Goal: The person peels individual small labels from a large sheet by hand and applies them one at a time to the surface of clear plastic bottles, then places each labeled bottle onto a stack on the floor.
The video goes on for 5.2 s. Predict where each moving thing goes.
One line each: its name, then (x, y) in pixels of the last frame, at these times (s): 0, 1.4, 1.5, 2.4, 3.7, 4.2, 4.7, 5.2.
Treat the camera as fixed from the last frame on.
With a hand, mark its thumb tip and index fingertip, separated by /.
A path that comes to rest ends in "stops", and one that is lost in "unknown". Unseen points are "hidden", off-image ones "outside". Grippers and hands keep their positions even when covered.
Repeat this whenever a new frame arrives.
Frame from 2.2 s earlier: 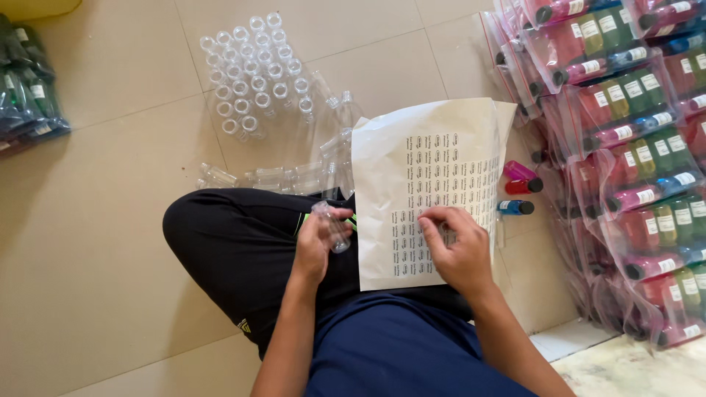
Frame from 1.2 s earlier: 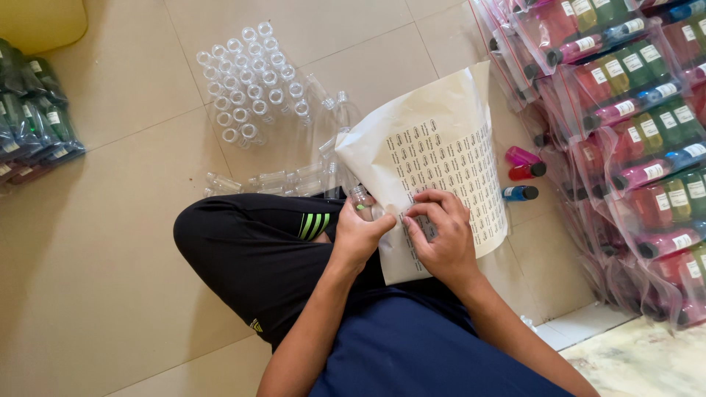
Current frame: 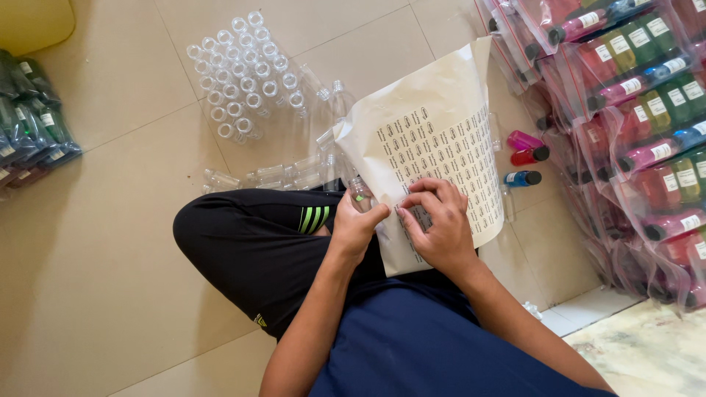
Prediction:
clear plastic bottle: (361, 194) (361, 197) (361, 197) (358, 201) (366, 215) (328, 211) (362, 222) (361, 220)
small printed label: hidden hidden hidden hidden hidden (428, 193) (397, 219) (398, 218)
left hand: (390, 205)/(377, 188) (395, 206)/(379, 189) (394, 206)/(378, 189) (395, 210)/(378, 194) (402, 222)/(379, 208) (355, 205)/(334, 202) (349, 220)/(369, 202) (360, 225)/(367, 197)
right hand: (400, 210)/(405, 210) (397, 214)/(403, 212) (397, 213)/(403, 213) (400, 212)/(405, 212) (419, 218)/(421, 216) (433, 194)/(428, 186) (405, 208)/(404, 196) (408, 207)/(405, 211)

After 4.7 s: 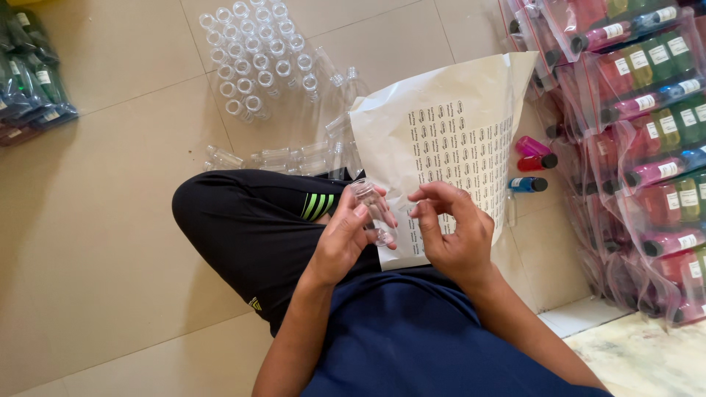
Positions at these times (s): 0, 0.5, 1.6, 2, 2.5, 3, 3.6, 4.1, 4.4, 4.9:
clear plastic bottle: (375, 212) (375, 209) (371, 202) (376, 205) (374, 201) (361, 193) (369, 196) (371, 190) (340, 192) (364, 197)
small printed label: (414, 211) (415, 210) (388, 221) (388, 218) (389, 218) (376, 204) (383, 207) (394, 197) (439, 163) (381, 194)
left hand: (364, 208)/(383, 192) (375, 214)/(382, 187) (361, 210)/(371, 174) (374, 215)/(380, 179) (373, 212)/(376, 177) (351, 193)/(358, 177) (356, 193)/(367, 176) (361, 196)/(368, 166) (317, 193)/(330, 167) (344, 207)/(353, 179)
right hand: (423, 200)/(423, 188) (426, 200)/(423, 203) (406, 215)/(398, 217) (399, 216)/(396, 221) (397, 216)/(395, 220) (382, 218)/(387, 202) (391, 208)/(391, 207) (404, 195)/(404, 197) (445, 168)/(455, 165) (393, 187)/(391, 196)

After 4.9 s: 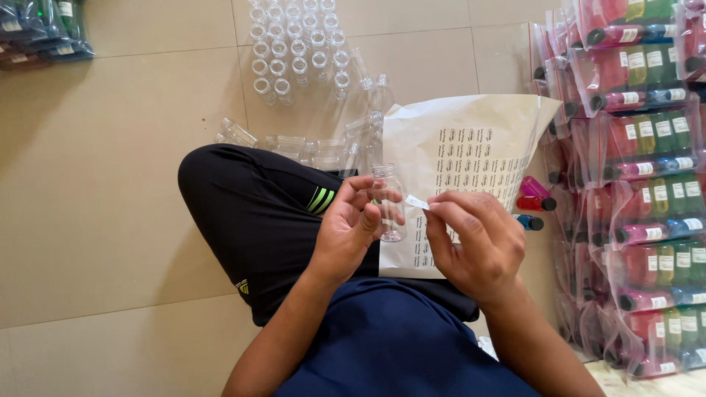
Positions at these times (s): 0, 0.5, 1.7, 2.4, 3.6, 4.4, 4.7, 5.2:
small printed label: (417, 203) (410, 207) (405, 208) (398, 209) (402, 206) (397, 209) (393, 211) (397, 215)
right hand: (429, 199)/(428, 207) (425, 211)/(418, 224) (419, 217)/(411, 225) (416, 225)/(400, 225) (418, 209)/(409, 223) (415, 219)/(402, 226) (408, 225)/(400, 232) (412, 213)/(413, 208)

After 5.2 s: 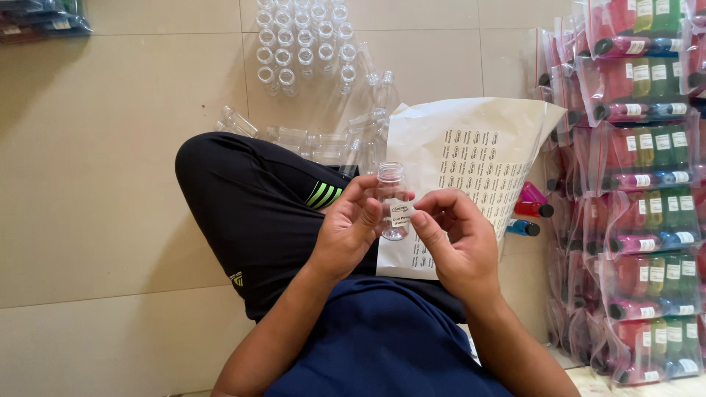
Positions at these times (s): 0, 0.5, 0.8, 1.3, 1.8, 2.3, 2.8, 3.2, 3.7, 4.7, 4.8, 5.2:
clear plastic bottle: (393, 202) (400, 199) (404, 202) (401, 205) (395, 205) (380, 156) (318, 80) (311, 83) stops
clear plastic bottle: (239, 121) (239, 121) (239, 121) (239, 121) (239, 121) (239, 121) (239, 121) (235, 119) (243, 116) (260, 111) stops
left hand: (373, 200)/(387, 179) (395, 213)/(400, 177) (410, 223)/(405, 177) (394, 231)/(392, 180) (396, 220)/(392, 186) (359, 180)/(347, 144) (283, 126)/(280, 120) (280, 127)/(277, 118) (278, 126)/(281, 127) (355, 170)/(360, 153) (357, 168)/(363, 150) (365, 147)/(368, 128)
right hand: (417, 212)/(417, 207) (408, 211)/(416, 205) (412, 206)/(419, 203) (409, 206)/(411, 204) (412, 206)/(409, 198) (369, 165)/(382, 139) (313, 86)/(324, 76) (310, 90)/(317, 74) (315, 93)/(323, 80) (508, 208)/(506, 200) (507, 211)/(505, 203) (507, 204)/(503, 199)

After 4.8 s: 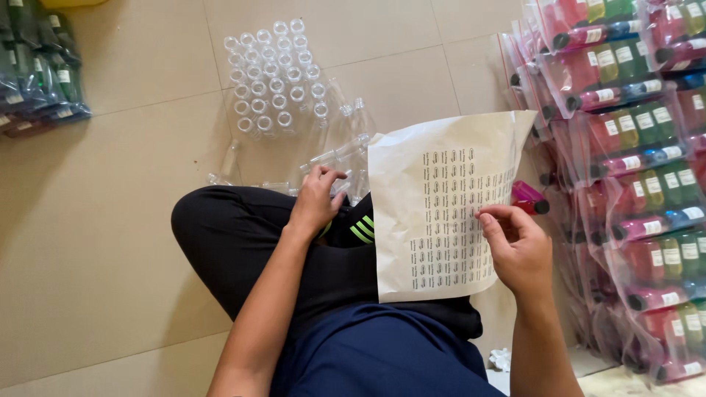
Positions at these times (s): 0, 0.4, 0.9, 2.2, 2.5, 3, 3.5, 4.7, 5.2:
large white label sheet: (442, 205) (442, 205) (442, 205) (446, 196) (445, 195) (450, 195) (456, 195) (439, 199) (439, 199)
small printed label: hidden hidden hidden hidden hidden hidden hidden (431, 239) (410, 245)
left hand: (343, 196)/(345, 177) (348, 173)/(347, 155) (356, 179)/(355, 160) (424, 241)/(413, 230) (426, 241)/(416, 231) (432, 246)/(417, 231) (432, 250)/(417, 235) (398, 244)/(398, 252) (399, 244)/(396, 245)
right hand: (485, 215)/(482, 208) (482, 209)/(478, 205) (477, 213)/(475, 210) (431, 244)/(432, 241) (434, 244)/(434, 243) (440, 248)/(440, 247) (441, 252)/(446, 252) (443, 240)/(438, 248) (415, 251)/(418, 263)

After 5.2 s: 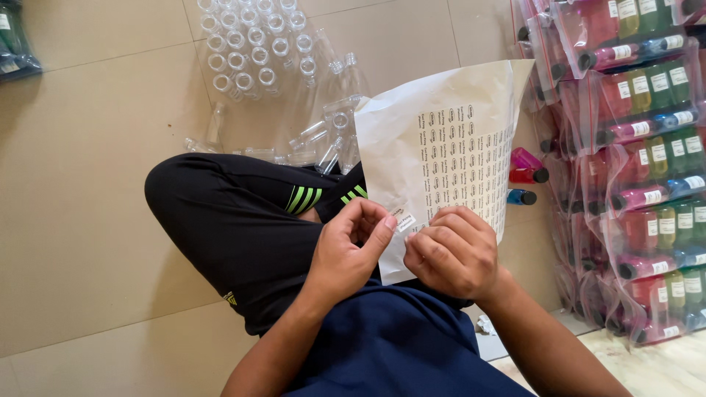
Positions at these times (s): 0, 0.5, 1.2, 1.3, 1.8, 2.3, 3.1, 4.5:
small printed label: (404, 221) (400, 224) (429, 193) (430, 194) (430, 197) (396, 203) (383, 206) (378, 206)
clear plastic bottle: hidden hidden hidden hidden (338, 125) (326, 172) (354, 185) (363, 189)
left hand: (393, 220)/(389, 220) (393, 224)/(390, 223) (342, 146)/(332, 115) (346, 140)/(339, 116) (353, 141)/(352, 118) (306, 173)/(319, 146) (348, 199)/(359, 158) (356, 204)/(367, 161)
right hand: (410, 230)/(412, 242) (411, 222)/(409, 219) (442, 197)/(440, 195) (442, 198)/(441, 196) (443, 199)/(441, 196) (409, 200)/(406, 198) (396, 201)/(394, 203) (389, 197)/(388, 203)

